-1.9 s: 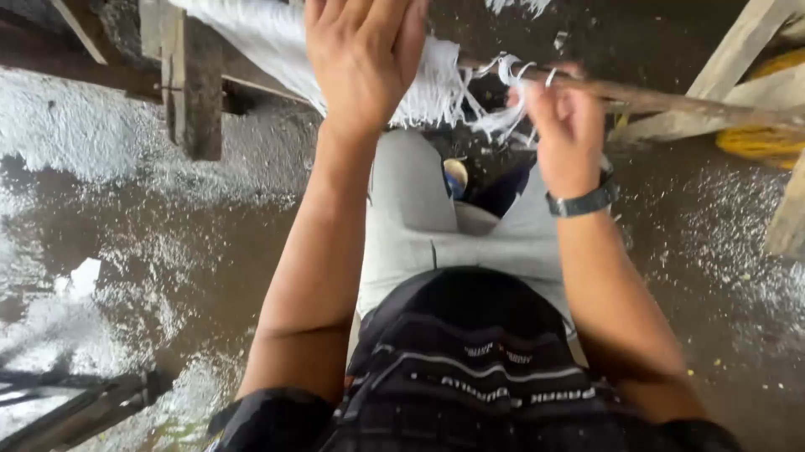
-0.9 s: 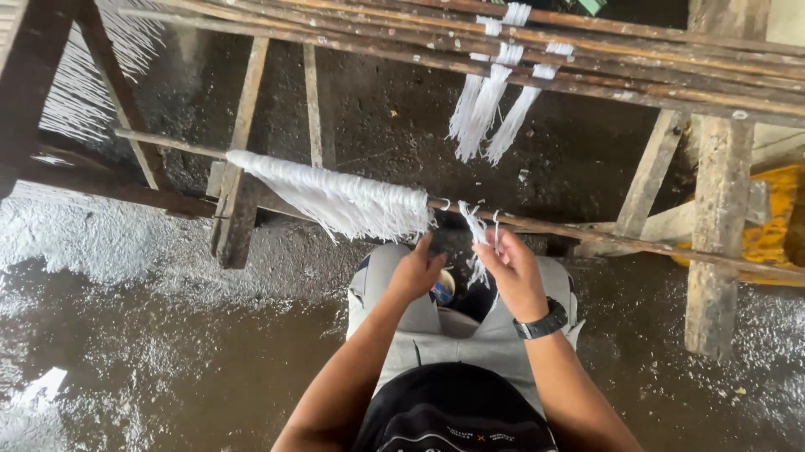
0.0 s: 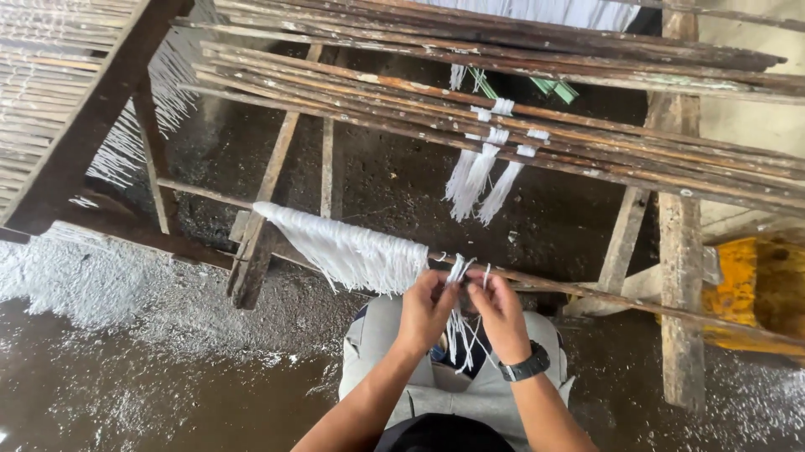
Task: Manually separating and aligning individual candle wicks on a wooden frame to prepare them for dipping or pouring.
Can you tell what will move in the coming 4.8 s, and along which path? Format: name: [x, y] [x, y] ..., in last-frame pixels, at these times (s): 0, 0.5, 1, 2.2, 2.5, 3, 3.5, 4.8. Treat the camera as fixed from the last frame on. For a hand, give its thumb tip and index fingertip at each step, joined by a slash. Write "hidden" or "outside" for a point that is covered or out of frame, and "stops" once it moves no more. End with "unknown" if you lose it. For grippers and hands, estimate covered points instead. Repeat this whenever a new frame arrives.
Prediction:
small bunch of white wicks: [455, 295] [455, 277] [454, 288] [460, 279] [461, 278] [456, 280] [460, 270] [451, 282]
left hand: [457, 288]/[456, 284] [455, 295]/[454, 290] [466, 310]/[457, 299] [462, 287]/[460, 286] [454, 286]/[455, 286] [452, 286]/[450, 282] [463, 282]/[457, 283] [459, 323]/[456, 321]

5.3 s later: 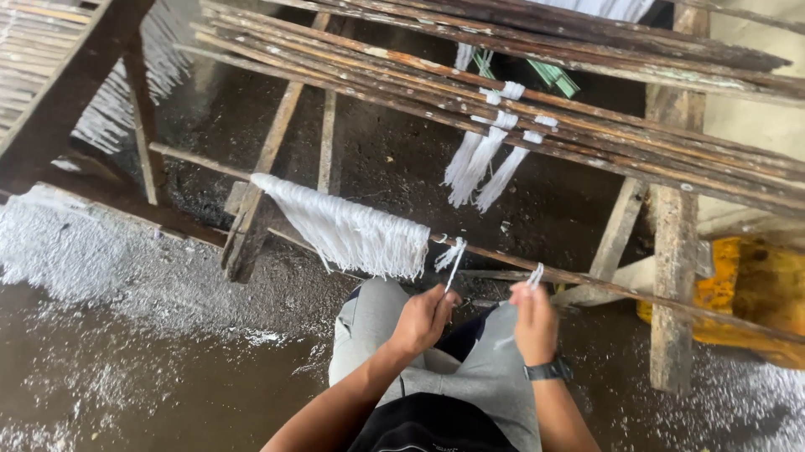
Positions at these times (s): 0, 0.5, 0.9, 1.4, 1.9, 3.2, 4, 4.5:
few white wick strands: [535, 279] [506, 277] [513, 289] [529, 273] [529, 273] [540, 271] [558, 280] [558, 280]
left hand: [451, 295]/[456, 305] [466, 339]/[451, 341] [461, 332]/[456, 330] [457, 330]/[451, 328] [421, 298]/[420, 299] [477, 272]/[490, 279] [431, 313]/[438, 301] [457, 261]/[453, 258]
right hand: [526, 291]/[512, 289] [459, 311]/[459, 304] [460, 318]/[458, 315] [464, 318]/[468, 313] [478, 316]/[479, 313] [568, 324]/[565, 317] [453, 349]/[452, 342] [465, 291]/[470, 250]

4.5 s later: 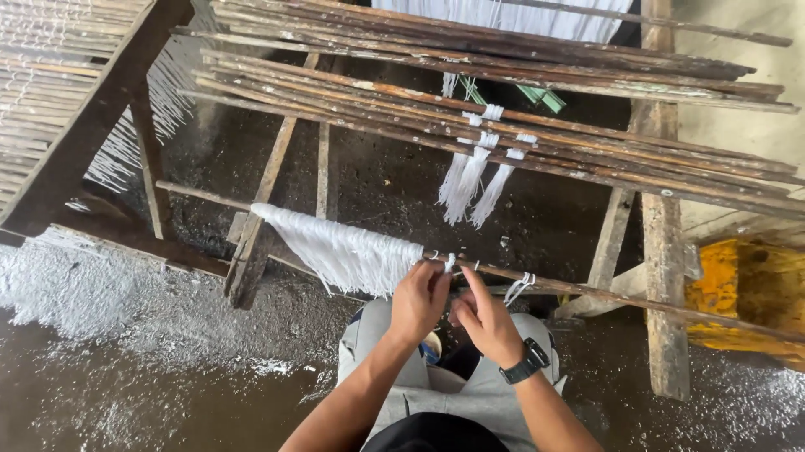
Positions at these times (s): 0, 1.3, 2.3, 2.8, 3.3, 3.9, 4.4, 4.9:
small bunch of white wicks: [449, 264] [452, 296] [438, 263] stops
few white wick strands: [518, 289] [518, 289] [518, 289] [518, 289] [518, 289] [518, 289] [550, 293] [539, 294]
single white wick: hidden hidden [484, 305] [496, 285] [506, 272] [506, 282] [498, 270] [499, 273]
left hand: [449, 277]/[445, 274] [452, 307]/[448, 305] [424, 271]/[441, 278] [474, 311]/[466, 290] [451, 289]/[452, 295] [492, 303]/[494, 291] [481, 288]/[484, 299] [467, 334]/[466, 317]
right hand: [458, 306]/[462, 266] [459, 286]/[456, 281] [514, 279]/[507, 273] [488, 316]/[484, 315] [522, 314]/[503, 317] [492, 330]/[489, 322] [584, 314]/[593, 302] [465, 382]/[466, 364]

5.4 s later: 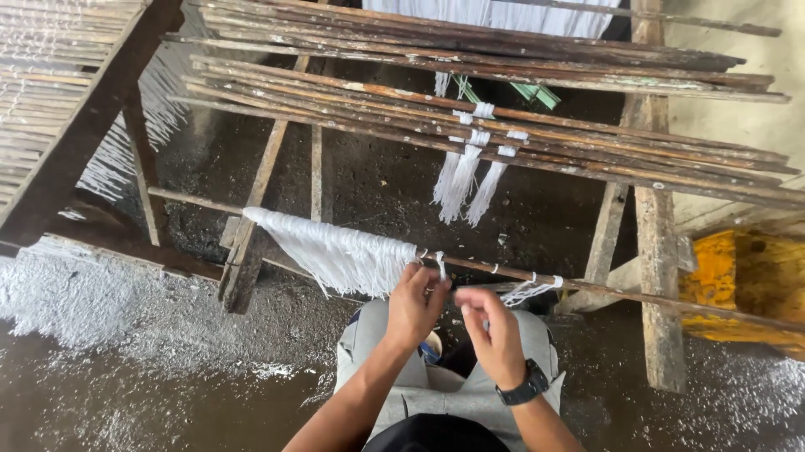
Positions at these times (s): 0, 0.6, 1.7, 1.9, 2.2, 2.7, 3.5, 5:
small bunch of white wicks: [441, 267] [438, 285] [438, 279] [433, 272] [440, 269] [444, 288] [443, 298] [440, 282]
left hand: [445, 282]/[440, 284] [438, 298]/[436, 299] [433, 303]/[436, 305] [424, 293]/[427, 293] [392, 278]/[400, 277] [445, 291]/[444, 278] [443, 311]/[439, 311] [428, 306]/[431, 305]
right hand: [464, 308]/[458, 293] [451, 315]/[450, 311] [450, 309]/[449, 285] [439, 279]/[443, 249] [456, 284]/[451, 277] [444, 302]/[446, 296] [458, 321]/[456, 318] [447, 287]/[446, 278]

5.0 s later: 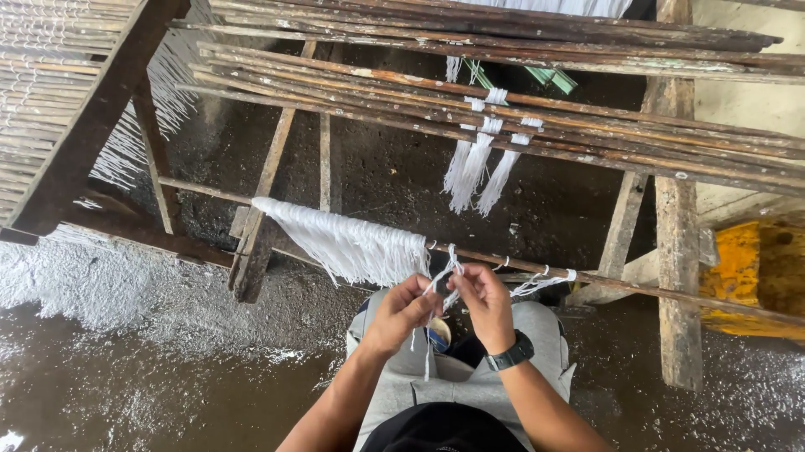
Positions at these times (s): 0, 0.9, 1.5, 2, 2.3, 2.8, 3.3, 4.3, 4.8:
small bunch of white wicks: [449, 274] [448, 263] [442, 263] [447, 262] [438, 275] [449, 281] [448, 283] [466, 280] [466, 285]
left hand: [437, 298]/[440, 297] [443, 276]/[443, 276] [438, 274]/[447, 285] [442, 274]/[457, 284] [435, 286]/[446, 283] [454, 306]/[458, 310] [449, 306]/[455, 319] [448, 294]/[458, 296] [457, 295]/[461, 296]
right hand: [457, 278]/[455, 269] [469, 289]/[475, 288] [452, 281]/[457, 263] [494, 272]/[477, 276] [473, 295]/[468, 286] [449, 294]/[450, 290] [474, 286]/[464, 290] [473, 301]/[472, 284] [466, 306]/[466, 303]

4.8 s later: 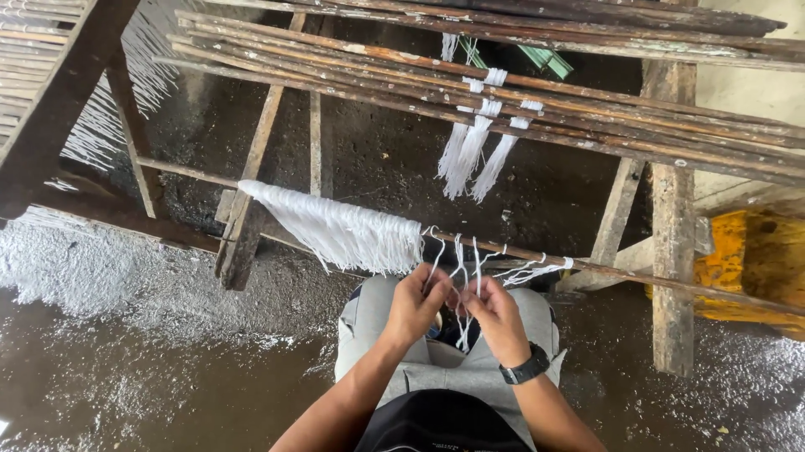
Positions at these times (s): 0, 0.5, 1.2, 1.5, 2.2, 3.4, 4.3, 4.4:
small bunch of white wicks: [460, 274] [458, 274] [457, 271] [450, 267] [478, 261] [469, 269] stops
left hand: [452, 284]/[456, 285] [456, 293]/[458, 291] [452, 289]/[443, 291] [435, 267]/[441, 275] [395, 257]/[413, 268] [463, 287]/[464, 284] [439, 264]/[442, 277] [447, 286]/[456, 293]
right hand: [460, 295]/[460, 292] [470, 297]/[469, 294] [453, 311]/[462, 291] [493, 283]/[486, 282] [499, 263]/[493, 265] [463, 300]/[464, 299] [487, 296]/[477, 287] [489, 297]/[475, 295]

